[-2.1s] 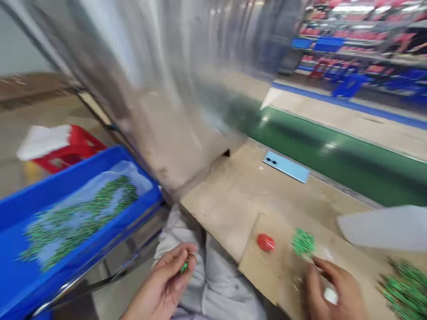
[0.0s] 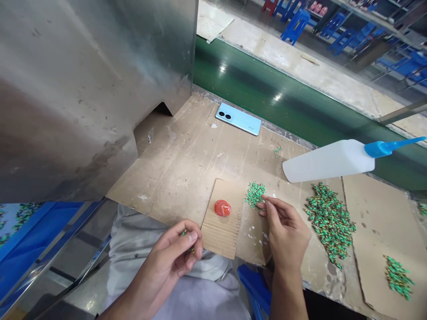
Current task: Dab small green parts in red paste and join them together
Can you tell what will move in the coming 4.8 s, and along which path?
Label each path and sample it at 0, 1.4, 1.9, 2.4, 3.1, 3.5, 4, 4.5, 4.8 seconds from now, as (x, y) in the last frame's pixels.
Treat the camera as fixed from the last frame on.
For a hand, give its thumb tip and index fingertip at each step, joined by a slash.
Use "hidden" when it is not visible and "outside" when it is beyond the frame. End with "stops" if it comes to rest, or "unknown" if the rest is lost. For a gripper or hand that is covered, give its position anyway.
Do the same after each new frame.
bunch of green and gold parts: (189, 244) (205, 251) (202, 239) (193, 220) (192, 225) (192, 230) (195, 237) (197, 243) (196, 243)
small green pin part: (263, 199) hidden (237, 228) (233, 208) (231, 208) (233, 208) (234, 236) (236, 232) (242, 246)
left hand: (198, 230)/(195, 243) (230, 246)/(233, 249) (223, 225)/(226, 233) (202, 222)/(205, 216) (203, 223)/(208, 216) (204, 231)/(200, 226) (208, 237)/(217, 243) (218, 241)/(217, 240) (221, 243)/(210, 243)
right hand: (267, 203)/(264, 199) (230, 242)/(230, 244) (239, 227)/(238, 231) (235, 211)/(236, 215) (234, 211)/(234, 215) (235, 211)/(235, 216) (238, 239)/(237, 243) (240, 236)/(239, 241) (243, 247)/(242, 253)

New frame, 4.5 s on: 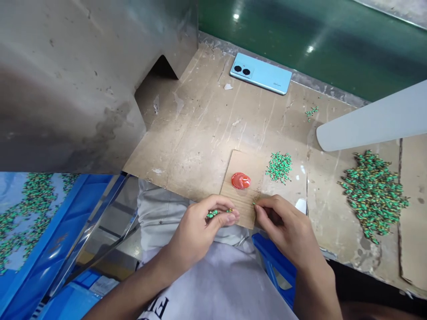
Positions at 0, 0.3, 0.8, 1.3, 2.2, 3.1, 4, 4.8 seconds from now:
bunch of green and gold parts: (213, 213) (213, 213) (212, 207) (209, 201) (213, 209) (210, 208) (212, 212) hidden
small green pin part: (254, 204) (262, 217) (253, 208) (243, 208) (247, 205) (238, 216) (235, 227) (239, 229)
green and gold body part: hidden hidden (229, 213) (231, 204) (232, 203) (236, 216) (232, 223) (236, 229)
left hand: (236, 212)/(234, 211) (240, 214)/(227, 213) (235, 204)/(230, 206) (229, 197)/(224, 202) (237, 206)/(236, 209) (242, 221)/(237, 216) (237, 222)/(231, 222) (241, 235)/(236, 231)
right hand: (258, 208)/(258, 213) (263, 218)/(263, 224) (254, 209)/(255, 216) (246, 209)/(244, 213) (248, 206)/(249, 211) (240, 212)/(240, 220) (233, 231)/(233, 225) (236, 234)/(242, 235)

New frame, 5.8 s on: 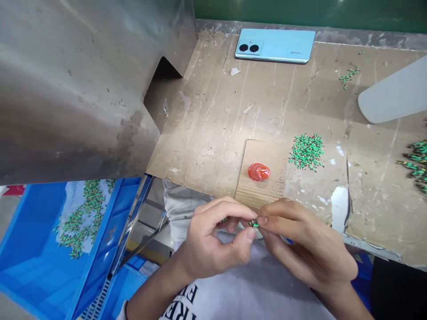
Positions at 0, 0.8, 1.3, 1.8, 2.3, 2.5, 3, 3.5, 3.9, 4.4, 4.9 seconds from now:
bunch of green and gold parts: (225, 217) (226, 216) (226, 216) (217, 191) (219, 196) (224, 201) (227, 205) (229, 209) (231, 212) (230, 210) (225, 203)
small green pin part: (256, 225) (256, 223) (257, 216) hidden hidden hidden hidden hidden hidden hidden hidden
small green pin part: hidden hidden hidden hidden hidden hidden hidden (260, 203) (256, 207) (281, 177) (271, 169)
green and gold body part: (252, 224) (253, 222) (254, 215) hidden hidden hidden hidden hidden hidden hidden hidden
left hand: (258, 230)/(258, 225) (249, 221)/(256, 226) (254, 218)/(260, 217) (227, 189)/(232, 172) (237, 204)/(236, 183) (250, 208)/(252, 200) (257, 209)/(265, 205) (252, 207)/(265, 199) (254, 210)/(261, 208) (250, 206)/(241, 205) (244, 200)/(241, 195)
right hand: (267, 226)/(256, 232) (261, 226)/(256, 231) (267, 228)/(261, 224) outside (323, 166)/(324, 170) (328, 180)/(327, 183) (262, 210)/(255, 210) (261, 204)/(261, 207) (261, 208)/(257, 210) (284, 180)/(284, 185) (275, 170)/(276, 177)

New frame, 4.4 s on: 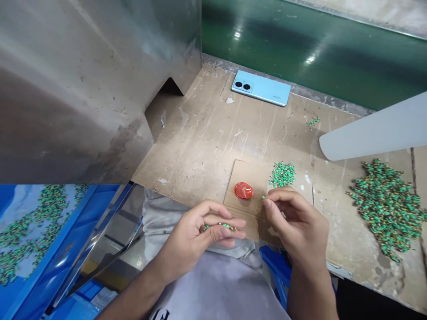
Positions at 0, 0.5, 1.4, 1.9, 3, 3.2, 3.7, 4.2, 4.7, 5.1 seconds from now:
bunch of green and gold parts: (218, 227) (212, 220) (210, 217) (206, 219) (212, 228) (212, 232) stops
small green pin part: (264, 197) (256, 189) (254, 189) (266, 208) (253, 236) (248, 239) (246, 246) stops
green and gold body part: hidden hidden (225, 217) (228, 220) (244, 236) (245, 240) (244, 246) stops
left hand: (237, 224)/(228, 222) (231, 217)/(228, 212) (230, 218)/(232, 214) (230, 219)/(233, 219) (246, 240)/(248, 236) (248, 245)/(252, 238) (251, 250)/(250, 247) (248, 248)/(247, 247) (249, 253)/(245, 249) (248, 253)/(245, 249)
right hand: (265, 201)/(266, 206) (259, 191)/(259, 197) (256, 191)/(257, 198) (269, 211)/(269, 218) (254, 236)/(257, 243) (249, 236)/(253, 246) (246, 239)/(250, 250) (245, 238)/(247, 250) (247, 245)/(249, 254) (249, 248)/(249, 256)

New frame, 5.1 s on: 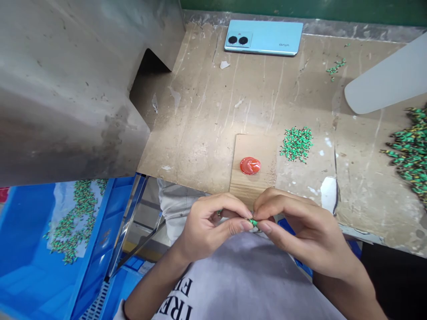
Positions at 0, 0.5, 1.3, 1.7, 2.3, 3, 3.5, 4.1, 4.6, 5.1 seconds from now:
bunch of green and gold parts: (219, 213) hidden hidden hidden (217, 213) (220, 212) (203, 196) (214, 199) (233, 204) (223, 204)
small green pin part: (255, 222) (255, 222) (249, 219) (248, 219) (244, 217) (245, 216) hidden hidden hidden hidden
small green pin part: hidden hidden hidden hidden hidden hidden hidden (302, 160) (278, 197) (243, 205)
green and gold body part: (252, 222) (253, 222) (246, 219) (246, 220) (241, 216) (242, 215) hidden hidden hidden hidden
left hand: (257, 227)/(254, 224) (258, 227)/(255, 228) (243, 222)/(250, 220) (242, 221)/(247, 225) (240, 221)/(238, 221) (246, 224)/(241, 222) (211, 193)/(217, 191) (223, 200)/(230, 207) (256, 208)/(257, 204) (240, 202)/(239, 213)
right hand: (258, 222)/(259, 229) (253, 225)/(256, 228) (259, 223)/(251, 227) (254, 223)/(252, 229) (254, 224)/(253, 238) (254, 227)/(245, 229) outside (306, 164)/(304, 169) (280, 198)/(281, 203) (248, 207)/(247, 213)

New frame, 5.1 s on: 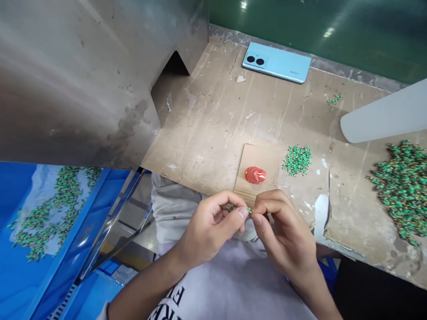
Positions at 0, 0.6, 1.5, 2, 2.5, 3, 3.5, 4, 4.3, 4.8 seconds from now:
bunch of green and gold parts: (230, 208) (226, 211) (225, 213) (225, 214) (225, 211) (224, 212) (232, 207) (237, 204) stops
small green pin part: (250, 211) (245, 219) (249, 209) (249, 217) (250, 216) (251, 217) (279, 189) (266, 172) stops
left hand: (248, 208)/(245, 219) (246, 210)/(236, 224) (249, 214)/(247, 212) (249, 219)/(243, 226) (248, 211)/(242, 224) (254, 222)/(248, 222) (246, 210)/(250, 215) (240, 205)/(249, 204) (240, 203)/(247, 201) (241, 204)/(251, 206)
right hand: (254, 213)/(254, 220) (247, 215)/(250, 224) (251, 210)/(249, 216) (254, 216)/(250, 220) (255, 216)/(249, 217) (252, 214)/(253, 220) (281, 190)/(281, 195) (272, 174)/(270, 179) stops

